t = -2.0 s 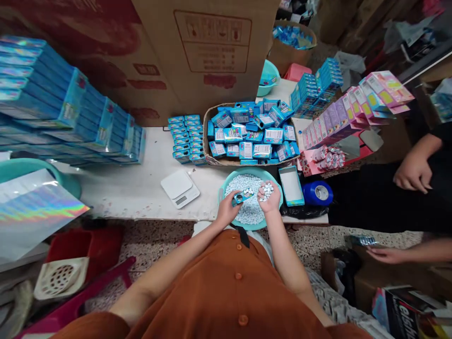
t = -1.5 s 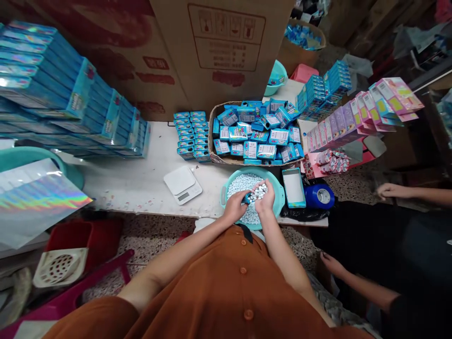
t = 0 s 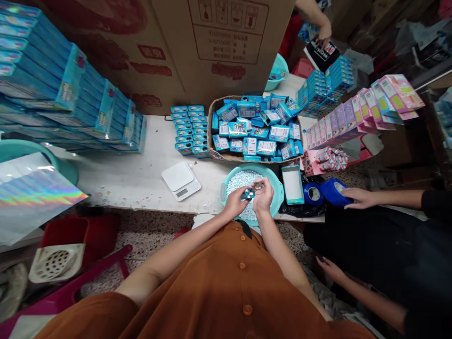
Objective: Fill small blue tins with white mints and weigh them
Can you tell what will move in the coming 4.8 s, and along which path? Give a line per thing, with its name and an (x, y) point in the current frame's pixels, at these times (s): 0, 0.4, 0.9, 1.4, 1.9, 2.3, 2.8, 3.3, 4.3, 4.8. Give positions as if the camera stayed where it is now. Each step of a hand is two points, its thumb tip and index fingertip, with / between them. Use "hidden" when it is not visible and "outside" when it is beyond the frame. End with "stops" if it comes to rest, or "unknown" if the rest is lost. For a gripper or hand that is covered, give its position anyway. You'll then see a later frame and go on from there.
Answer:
small blue tin: (248, 194) (250, 192) (247, 197) (236, 196) (180, 161) (181, 157) (184, 156) (161, 178) (179, 173) (170, 173)
handful of white mints: (258, 187) (274, 188) hidden hidden hidden hidden hidden hidden hidden hidden
left hand: (248, 199)/(252, 187) (247, 198)/(248, 187) (244, 204)/(245, 194) (236, 201)/(235, 192) (183, 167)/(178, 160) (177, 161)/(177, 153) (180, 160)/(182, 153) (162, 184)/(157, 178) (180, 178)/(174, 172) (172, 179)/(166, 173)
right hand: (266, 179)/(258, 184) (283, 181)/(274, 183) (274, 191)/(268, 192) (273, 194)/(267, 195) (269, 200)/(263, 201) (249, 206)/(246, 207) (243, 228)/(241, 227) (227, 219)/(226, 219) (246, 197)/(244, 199) (249, 204)/(246, 207)

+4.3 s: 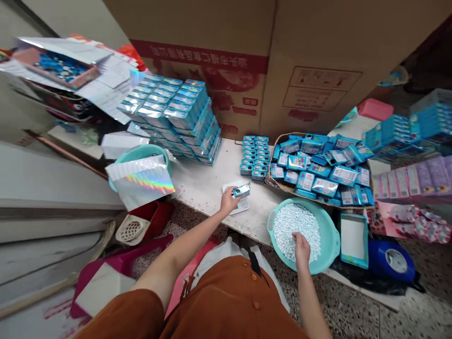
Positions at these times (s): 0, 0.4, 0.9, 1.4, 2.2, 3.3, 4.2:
small blue tin: (242, 191) (233, 189) (231, 190) (231, 190) (231, 190) hidden (213, 192)
left hand: (241, 196)/(239, 189) (234, 194)/(231, 188) (225, 203)/(221, 188) (204, 216)/(205, 208) (220, 202)/(216, 189) unknown
right hand: (298, 233)/(292, 234) (298, 242)/(292, 243) (291, 248)/(286, 247) (276, 248)/(274, 246) (243, 206)/(249, 201) (242, 209)/(246, 202) (249, 215)/(255, 214)

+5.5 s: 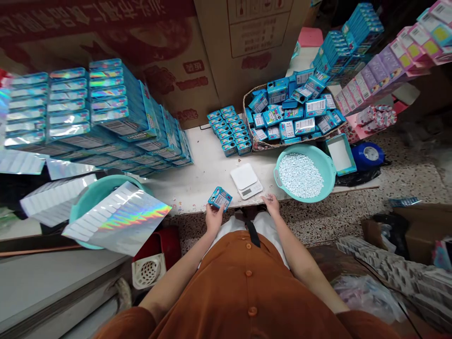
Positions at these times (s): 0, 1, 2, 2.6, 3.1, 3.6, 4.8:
small blue tin: (220, 199) (229, 190) (256, 209) (292, 173) (255, 171) (244, 173) (244, 173)
left hand: (223, 205)/(217, 204) (233, 199)/(226, 196) (258, 220)/(259, 206) (293, 179)/(286, 173) (257, 175)/(251, 169) (246, 180)/(236, 167) (244, 180)/(238, 170)
right hand: (263, 197)/(267, 195) (263, 197)/(264, 195) (254, 196)/(251, 200) (292, 205)/(286, 204) (296, 201)/(291, 200) (296, 203)/(291, 204) (290, 201)/(286, 203)

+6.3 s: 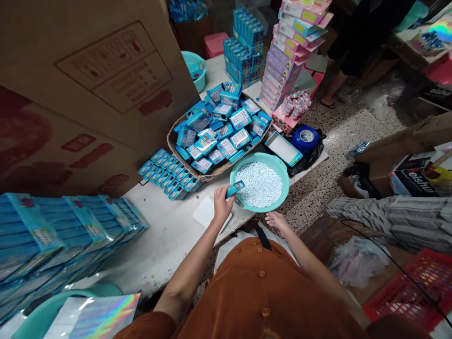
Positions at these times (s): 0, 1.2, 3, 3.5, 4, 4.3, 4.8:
small blue tin: (235, 188) (213, 212) hidden hidden (194, 230) (201, 219) (202, 217)
left hand: (235, 194)/(233, 187) (218, 216)/(210, 211) unknown
right hand: (268, 212)/(266, 215) (261, 220)/(259, 223) unknown

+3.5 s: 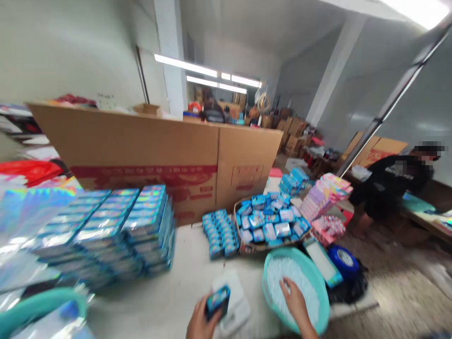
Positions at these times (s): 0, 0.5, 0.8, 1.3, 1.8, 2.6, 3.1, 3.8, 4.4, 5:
small blue tin: hidden (222, 296) (230, 289) (231, 288) (231, 288) (246, 275) (278, 268) (269, 274) (229, 290) (228, 287)
right hand: (280, 279)/(278, 277) (291, 328)/(289, 328) outside outside outside outside (316, 318)/(311, 322) (312, 309)/(308, 315) (310, 312)/(307, 318) (308, 314)/(305, 318)

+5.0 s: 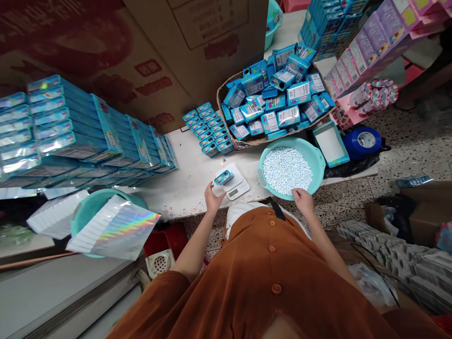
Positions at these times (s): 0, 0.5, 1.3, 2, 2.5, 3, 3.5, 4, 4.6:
small blue tin: (224, 177) (224, 177) (264, 165) (265, 172) (260, 173) (226, 181) (224, 178) stops
left hand: (225, 192)/(212, 181) (226, 196)/(214, 186) (264, 173)/(263, 163) (265, 176)/(265, 167) (263, 179)/(258, 171) (229, 185)/(222, 180) (226, 187)/(216, 176) (224, 200)/(214, 193) (227, 183)/(221, 175)

